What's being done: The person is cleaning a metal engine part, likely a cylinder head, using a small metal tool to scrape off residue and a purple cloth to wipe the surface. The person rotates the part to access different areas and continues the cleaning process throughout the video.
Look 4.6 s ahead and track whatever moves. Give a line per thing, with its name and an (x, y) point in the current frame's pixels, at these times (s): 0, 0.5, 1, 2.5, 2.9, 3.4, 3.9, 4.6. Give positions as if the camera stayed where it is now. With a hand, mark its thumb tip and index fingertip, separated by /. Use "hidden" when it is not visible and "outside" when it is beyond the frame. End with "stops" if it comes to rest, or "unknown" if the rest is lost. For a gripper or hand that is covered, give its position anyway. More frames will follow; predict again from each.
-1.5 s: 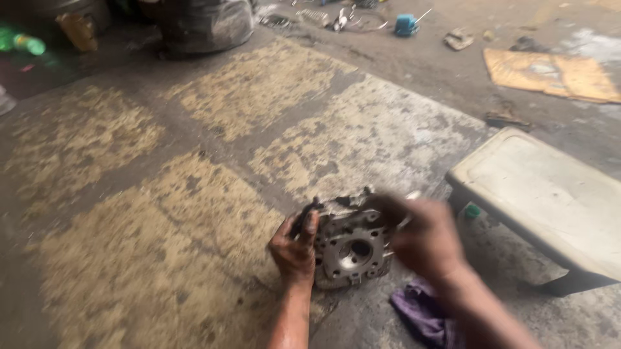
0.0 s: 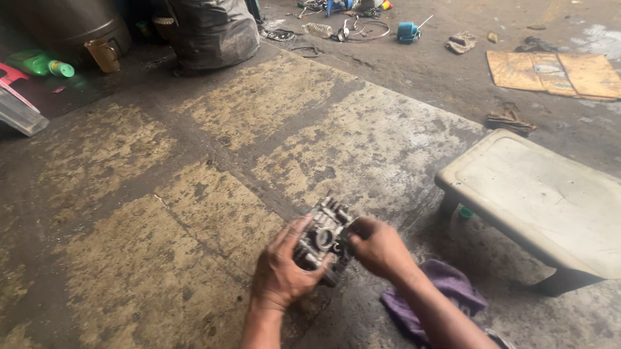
metal cylinder head: (324, 242) (303, 227) (294, 224) (294, 216) (303, 228) (305, 222) (305, 223) (289, 210)
small metal scraper: (347, 236) (326, 222) hidden (322, 207) (351, 193) hidden hidden hidden
purple cloth: (446, 293) (446, 293) (446, 293) (446, 293) (446, 293) (446, 293) (424, 292) (335, 279)
left hand: (332, 254)/(308, 211) (287, 220)/(277, 197) (287, 219)/(277, 195) (285, 218)/(276, 194) (285, 220)/(276, 197) (282, 218)/(274, 196) (285, 220)/(278, 197) (290, 218)/(280, 195)
right hand: (354, 234)/(352, 231) (334, 226)/(335, 227) (308, 218)/(310, 224) (298, 230)/(308, 227) (335, 216)/(324, 217) (430, 278)/(439, 267) (408, 242)/(412, 245) (311, 271)/(318, 240)

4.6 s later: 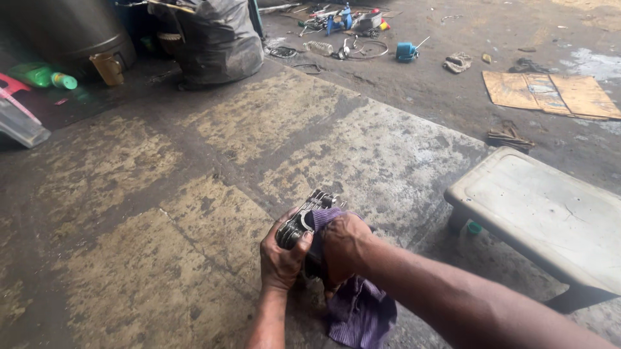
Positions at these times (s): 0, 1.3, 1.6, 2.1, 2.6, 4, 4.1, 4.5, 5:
metal cylinder head: (305, 225) (314, 232) (314, 228) (327, 231) (322, 231) (327, 233) (328, 234) (332, 238) (325, 234)
small metal scraper: hidden hidden hidden hidden hidden (403, 244) (383, 233) (356, 231) (370, 216)
purple cloth: (354, 296) (347, 205) (349, 208) (414, 236) (396, 286) (406, 305) stops
left hand: (306, 234)/(293, 209) (310, 231)/(302, 210) (308, 228)/(300, 213) (308, 227)/(302, 214) (304, 228)/(300, 214) (308, 231)/(303, 224) (311, 232)/(305, 226) stops
right hand: (328, 288)/(333, 255) (343, 261)/(338, 242) (342, 244)/(345, 227) (408, 261)/(395, 213) (435, 266)/(447, 263) (416, 262)/(399, 251) (392, 242)/(379, 236) (362, 237)/(346, 234) (343, 220)/(348, 231)

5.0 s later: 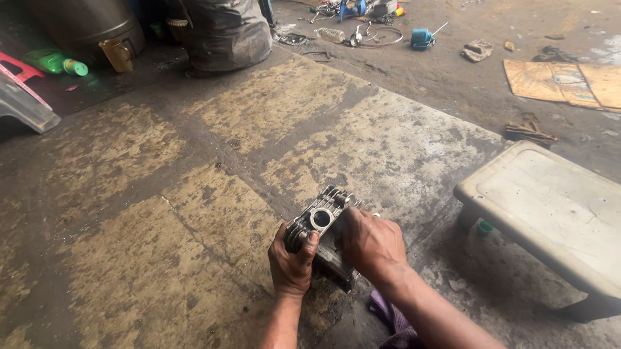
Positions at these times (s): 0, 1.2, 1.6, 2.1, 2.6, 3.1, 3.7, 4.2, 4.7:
small metal scraper: (374, 216) (376, 211) (362, 228) (361, 227) (358, 223) (375, 218) (348, 238) (388, 217) (348, 221)
left hand: (313, 233)/(309, 227) (317, 234)/(310, 233) (319, 233)/(311, 228) (318, 235)/(309, 232) (317, 233)/(311, 230) (304, 223)/(304, 223) (309, 227)/(303, 219) (307, 224)/(303, 222) (300, 211)/(299, 221)
right hand: (345, 219)/(350, 231) (343, 234)/(345, 235) (330, 255)/(342, 247) (332, 250)/(341, 247) (369, 228)/(361, 231) (352, 225)/(350, 226) (331, 254)/(333, 264) (359, 227)/(361, 230) (348, 220)/(357, 232)

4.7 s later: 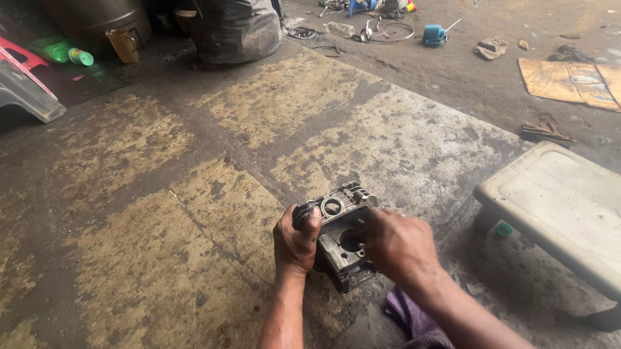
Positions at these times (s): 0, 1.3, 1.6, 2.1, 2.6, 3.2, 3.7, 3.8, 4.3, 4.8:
metal cylinder head: (340, 236) (335, 224) (335, 228) (342, 237) (338, 225) (340, 224) (341, 222) (339, 224) (338, 227) (351, 246)
small metal scraper: (363, 220) hidden (332, 237) (367, 215) (380, 226) (375, 230) hidden hidden hidden (429, 237)
left hand: (315, 209)/(312, 218) (319, 208)/(315, 221) (314, 211)/(314, 213) (313, 211)/(315, 214) (319, 213)/(319, 217) (322, 214)/(319, 218) (323, 217)/(319, 218) (322, 216)/(319, 219) (322, 221)/(319, 219) (326, 232)/(310, 211)
right hand: (363, 219)/(371, 231) (345, 239)/(341, 238) (354, 245)/(342, 248) (369, 225)/(367, 221) (341, 244)/(336, 233) (339, 249)/(331, 235) (340, 247)/(332, 243) (339, 246)/(334, 243) (337, 250)/(333, 245) (441, 239)/(432, 235)

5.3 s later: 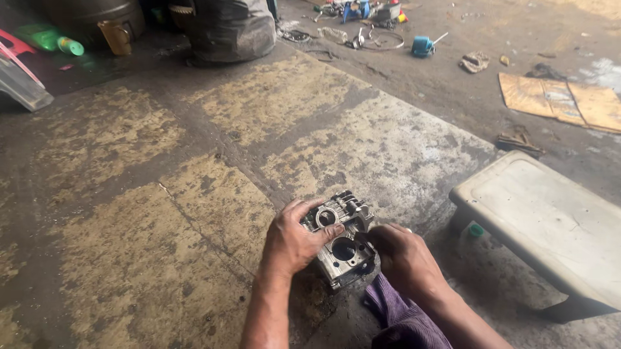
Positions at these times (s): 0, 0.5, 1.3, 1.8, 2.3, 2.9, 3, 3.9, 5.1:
small metal scraper: (363, 237) (397, 256) (401, 238) (375, 238) (370, 232) (402, 226) (364, 228) (445, 249) (369, 253)
left hand: (342, 231)/(319, 200) (340, 225)/(322, 201) (342, 216)/(320, 199) (342, 217)/(320, 201) (341, 218)/(320, 200) (342, 223)/(324, 200) (341, 223)/(324, 201) (337, 219)/(303, 188) (327, 217)/(295, 206)
right hand: (373, 240)/(365, 235) (396, 258)/(401, 268) (374, 250)/(367, 253) (377, 241)/(371, 250) (367, 243)/(372, 252) (374, 236)/(361, 238) (373, 232)/(368, 229) (396, 279)/(404, 271) (389, 251)/(367, 254)

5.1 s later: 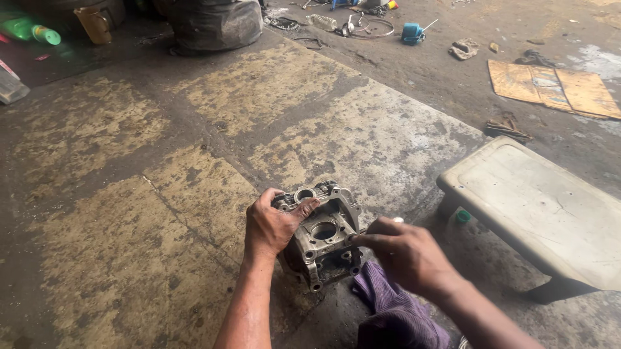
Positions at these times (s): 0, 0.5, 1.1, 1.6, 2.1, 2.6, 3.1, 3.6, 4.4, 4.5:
small metal scraper: (355, 239) (358, 234) (365, 236) (355, 238) (370, 233) (375, 231) (394, 224) (368, 231) (418, 214) (391, 220)
left hand: (313, 205)/(282, 195) (312, 202)/(284, 205) (313, 203)/(285, 204) (315, 199)/(285, 209) (314, 203)/(286, 210) (313, 202)/(286, 207) (315, 197)/(286, 203) (310, 198)/(277, 203) (304, 197)/(278, 206) (298, 205)/(288, 196)
right hand: (375, 237)/(353, 241) (381, 233)/(360, 231) (383, 229)/(371, 228) (369, 237)/(350, 238) (381, 228)/(362, 230) (393, 230)/(382, 227) (404, 224)/(395, 221) (380, 233)/(367, 230) (392, 224)/(377, 219) (383, 236)/(364, 229)

